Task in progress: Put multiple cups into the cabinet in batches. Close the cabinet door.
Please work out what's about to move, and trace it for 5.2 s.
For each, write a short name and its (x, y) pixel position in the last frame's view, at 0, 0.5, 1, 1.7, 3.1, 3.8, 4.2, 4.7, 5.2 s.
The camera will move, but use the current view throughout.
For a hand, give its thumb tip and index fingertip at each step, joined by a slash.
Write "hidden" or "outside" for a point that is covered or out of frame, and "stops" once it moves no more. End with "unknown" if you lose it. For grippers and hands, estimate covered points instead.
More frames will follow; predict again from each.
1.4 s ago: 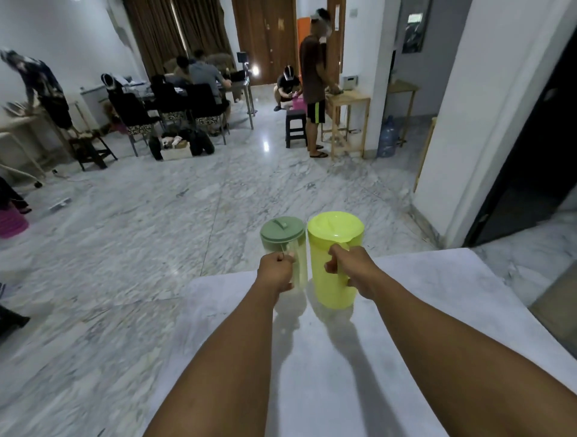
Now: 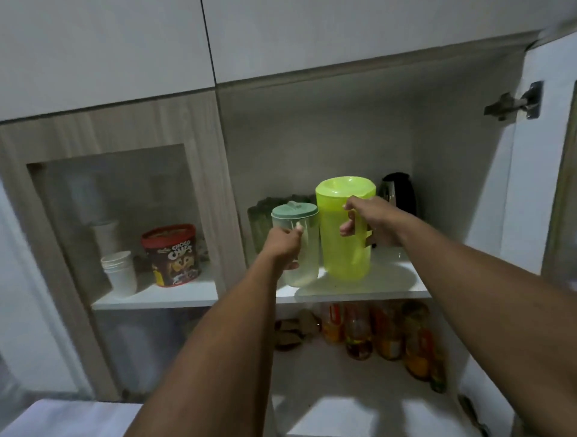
clear pitcher with green lid: (298, 243) (296, 224) (297, 222) (295, 223) (295, 223) (295, 223) (295, 223) hidden hidden
lime yellow pitcher: (345, 229) (327, 213) (325, 211) (329, 214) stops
wood-framed glass cabinet door: (552, 243) (552, 243) (552, 243) (552, 243) outside outside (473, 358) (381, 285) (372, 242)
left hand: (299, 225)/(301, 239) (296, 217)/(299, 226) (299, 213)/(301, 223) (326, 217)/(323, 227) unknown
right hand: (343, 207)/(345, 215) (323, 199)/(325, 207) (319, 195)/(323, 207) (344, 210)/(357, 202) unknown

